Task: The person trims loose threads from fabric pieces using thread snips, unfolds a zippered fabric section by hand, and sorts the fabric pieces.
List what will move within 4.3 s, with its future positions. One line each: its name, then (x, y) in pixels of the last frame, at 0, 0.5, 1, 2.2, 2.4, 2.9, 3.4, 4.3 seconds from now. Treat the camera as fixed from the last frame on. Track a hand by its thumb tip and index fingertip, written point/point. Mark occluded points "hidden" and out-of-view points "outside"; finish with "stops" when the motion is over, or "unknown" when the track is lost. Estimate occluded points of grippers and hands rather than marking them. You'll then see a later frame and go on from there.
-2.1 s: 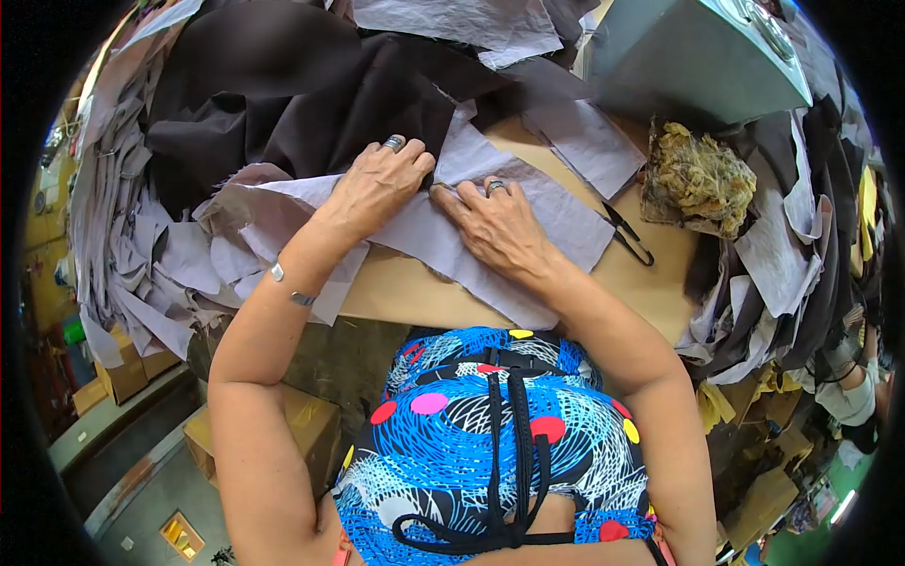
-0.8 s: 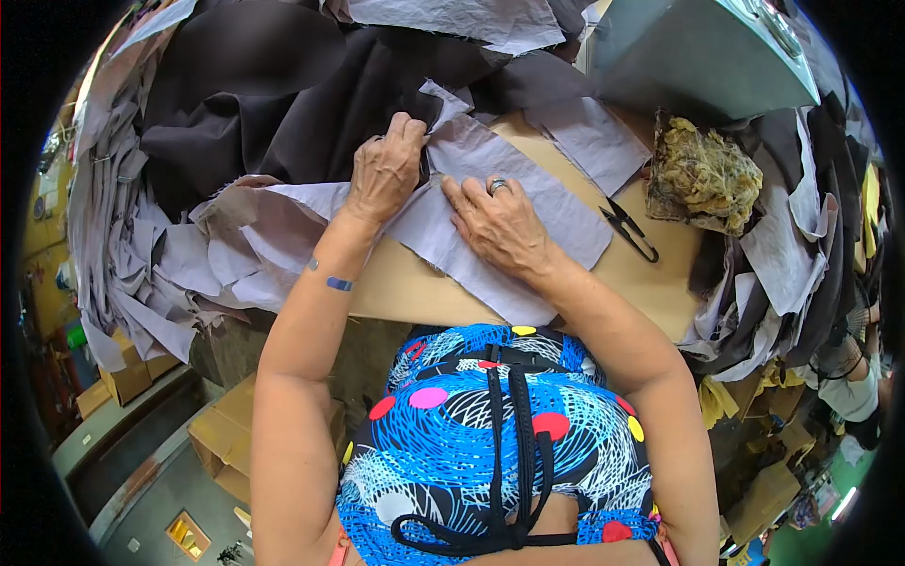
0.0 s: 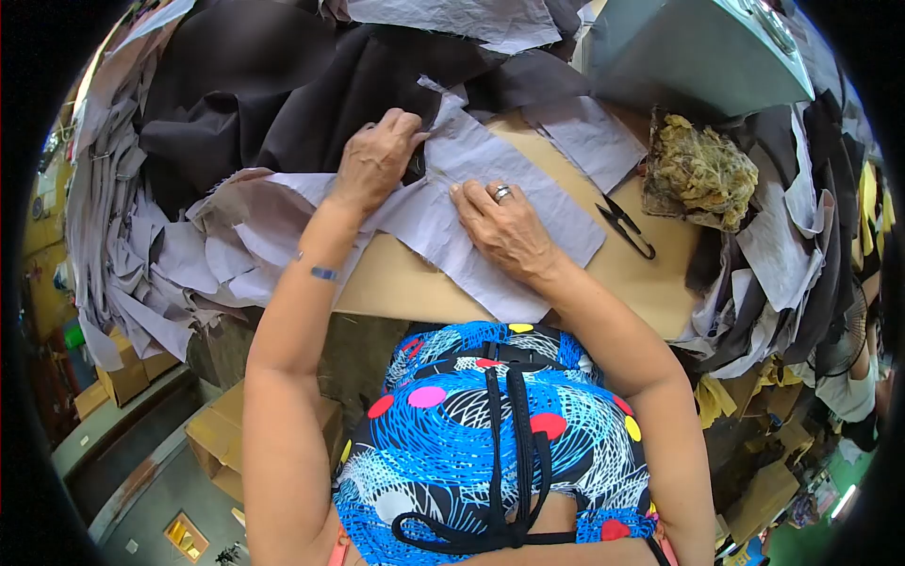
lavender zippered fabric piece with dark lining: (417, 187) (409, 187) (413, 182) (448, 196) (422, 181) (406, 191) (393, 194) (406, 205)
left hand: (421, 139)/(414, 128) (384, 173)/(399, 149) (384, 166)/(403, 141) (457, 290)/(452, 267) (424, 214)/(434, 234) (431, 207)/(445, 211) (421, 210)/(428, 192) (465, 212)/(459, 185)
right hand: (470, 219)/(458, 188) (462, 207)/(437, 177) (448, 202)/(440, 176) (578, 84)/(551, 95) (588, 62)/(520, 65) (480, 202)/(467, 187) (465, 204)/(459, 202) (499, 209)/(487, 192)

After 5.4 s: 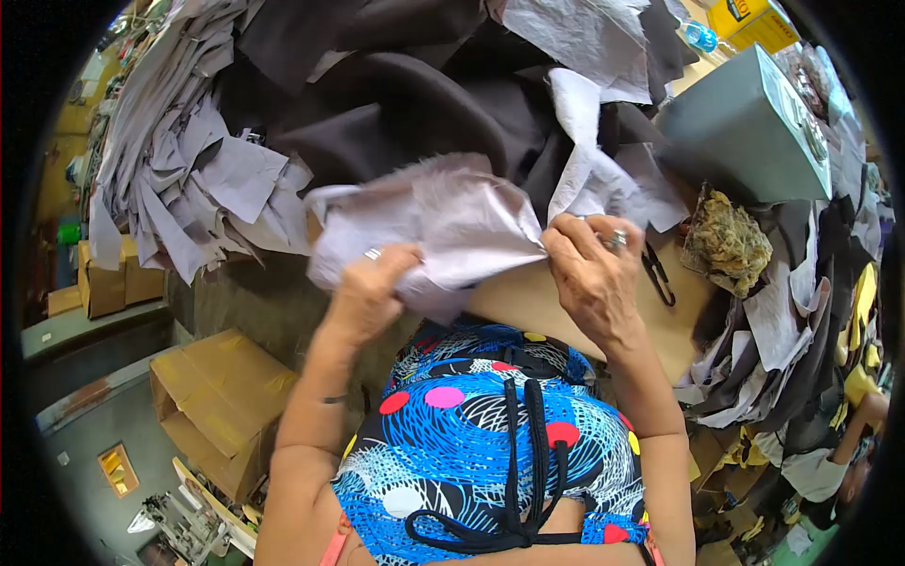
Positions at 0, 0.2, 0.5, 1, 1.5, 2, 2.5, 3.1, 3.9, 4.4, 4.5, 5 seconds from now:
lavender zippered fabric piece with dark lining: (467, 212) (435, 133) (474, 115) (471, 103) (457, 177) (470, 197) (506, 201) (495, 195) (464, 201) (470, 220) (459, 214) (419, 192)
left hand: (390, 284)/(416, 260) (275, 71)/(278, 34) (459, 209)/(475, 192) (372, 129)/(345, 104) (262, 200)/(260, 170) (337, 324)/(335, 283) (428, 278)/(429, 255) (354, 161)/(355, 145) (348, 194)/(351, 172) (369, 244)/(378, 211) (376, 235)/(372, 205) (269, 196)/(259, 161)
right hand: (557, 250)/(556, 240) (600, 172)/(605, 172) (613, 118)/(624, 123) (560, 182)/(574, 135) (536, 209)/(538, 165) (550, 210)/(555, 175) (617, 236)/(620, 230) (620, 236)/(617, 230) (598, 237)/(603, 231) (583, 238)/(588, 226) (563, 242)/(568, 227) (591, 193)/(595, 174)

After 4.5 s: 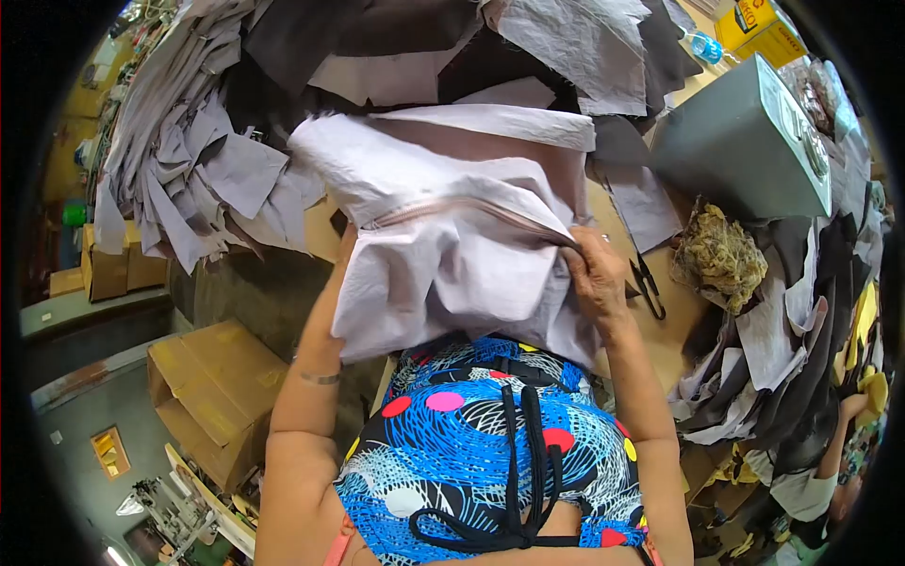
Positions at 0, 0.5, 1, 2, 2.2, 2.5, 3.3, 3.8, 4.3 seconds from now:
lavender zippered fabric piece with dark lining: (460, 219) (422, 195) (462, 204) (504, 190) (504, 189) (511, 184) (504, 175) (417, 132) hidden
left hand: (378, 236)/(375, 207) (278, 192)/(270, 158) (347, 216)/(329, 194) (324, 206)/(318, 188) (341, 166)/(340, 144) (429, 162)/(419, 133) (347, 155)/(377, 121) (215, 177)/(199, 163) unknown
right hand: (559, 252)/(565, 237) (588, 206)/(593, 188) (600, 228)/(608, 219) (666, 172)/(684, 191) (665, 173)/(683, 189) (658, 183)/(677, 192) (655, 201)/(659, 170) (720, 177)/(714, 134) unknown

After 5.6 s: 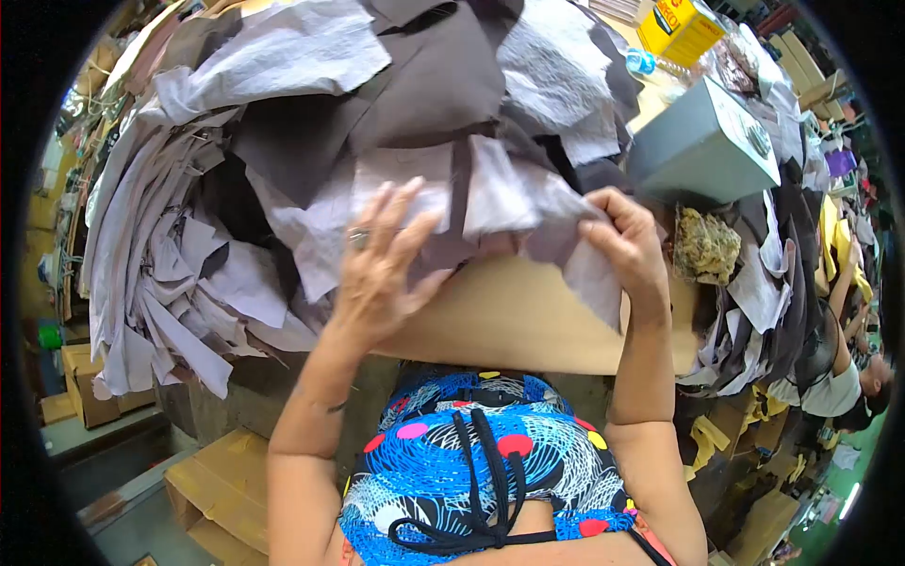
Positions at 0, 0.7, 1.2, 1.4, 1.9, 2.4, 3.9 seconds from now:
lavender and dark brown fabric piece: (445, 177) (632, 275) (500, 247) (494, 252) (465, 243) (454, 243) (461, 240)
left hand: (431, 267)/(439, 211) (561, 233)/(552, 229) (540, 339)/(548, 311) (494, 349)/(524, 330) (424, 286)/(429, 279) (492, 339)/(506, 319) (518, 267)/(510, 237)
right hand: (583, 226)/(575, 212) (576, 345)/(566, 320) (517, 316)/(501, 288) (508, 305)/(488, 285) (524, 270)/(497, 262) (541, 289)/(536, 270) (555, 253)/(564, 254)

